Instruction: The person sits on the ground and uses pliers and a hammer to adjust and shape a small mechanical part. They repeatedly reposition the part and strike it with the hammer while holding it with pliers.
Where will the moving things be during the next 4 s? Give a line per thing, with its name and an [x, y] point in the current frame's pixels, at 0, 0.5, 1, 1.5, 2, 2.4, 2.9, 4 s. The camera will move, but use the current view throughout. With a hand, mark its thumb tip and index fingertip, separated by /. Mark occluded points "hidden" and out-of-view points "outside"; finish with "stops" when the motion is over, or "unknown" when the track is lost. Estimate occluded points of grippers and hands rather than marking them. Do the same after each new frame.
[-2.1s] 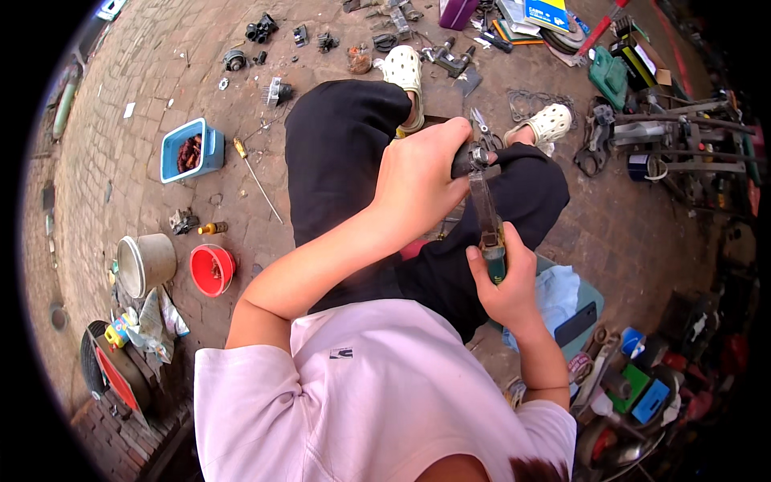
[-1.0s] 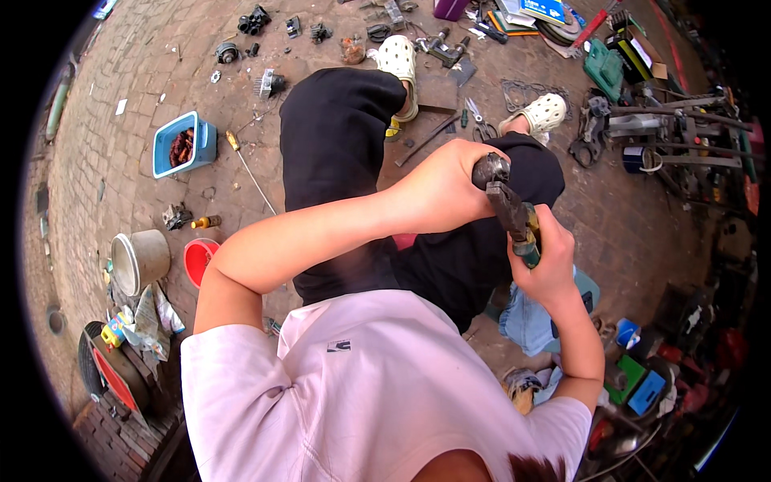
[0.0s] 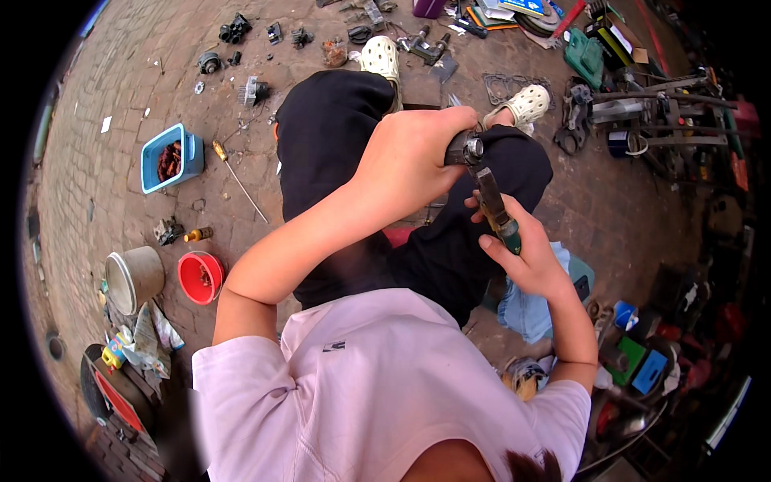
pliers with green and yellow handles: [498, 214] [488, 205] [480, 201] [473, 207] [482, 202] [496, 213] [514, 219] [502, 185]
small dark cylindrical metal part: [464, 149] [463, 136] [459, 124] [458, 126] [451, 143] [457, 169] [472, 196] [450, 118]
left hand: [448, 155]/[457, 135] [435, 139]/[442, 121] [429, 116]/[435, 112] [434, 114]/[437, 110] [463, 154]/[448, 143] [472, 202]/[456, 183] [480, 242]/[485, 226] [465, 137]/[447, 135]
right hand: [486, 238]/[482, 199] [477, 236]/[481, 200] [464, 236]/[471, 212] [457, 241]/[455, 218] [476, 218]/[486, 194] [493, 222]/[499, 195] [508, 216]/[518, 187] [490, 215]/[490, 176]

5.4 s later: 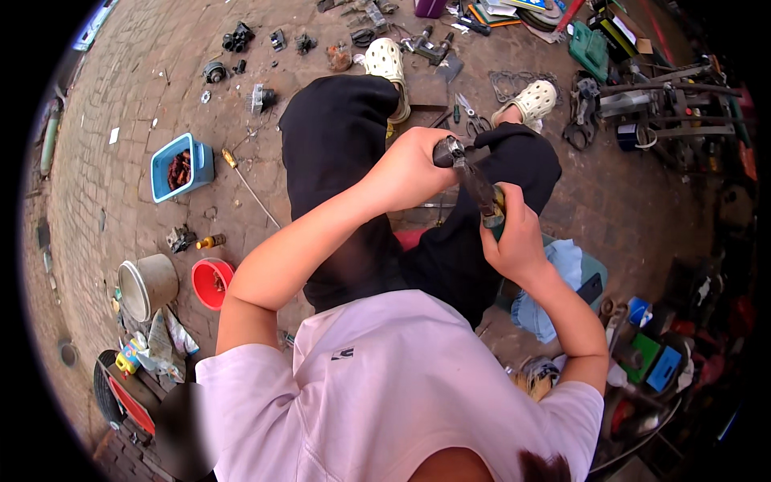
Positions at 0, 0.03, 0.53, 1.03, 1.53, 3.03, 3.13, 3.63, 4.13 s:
pliers with green and yellow handles: [488, 202] [490, 205] [517, 223] [503, 198] [487, 207] [490, 170] stops
small dark cylindrical metal part: [448, 152] [450, 157] [473, 205] [468, 144] [447, 125] stops
left hand: [465, 172]/[453, 161] [466, 179]/[455, 167] [489, 250]/[498, 233] [471, 166]/[467, 148] [458, 138]/[445, 124] [452, 138]/[442, 130] [453, 138]/[443, 130] [457, 145]/[449, 139] [453, 140]/[446, 134]
right hand: [481, 222]/[495, 186] [484, 222]/[497, 188] [512, 219]/[520, 194] [493, 213]/[495, 175] [479, 223]/[471, 210] [488, 194]/[502, 166] [488, 194]/[502, 164] [486, 197]/[499, 165] [491, 193]/[505, 159]

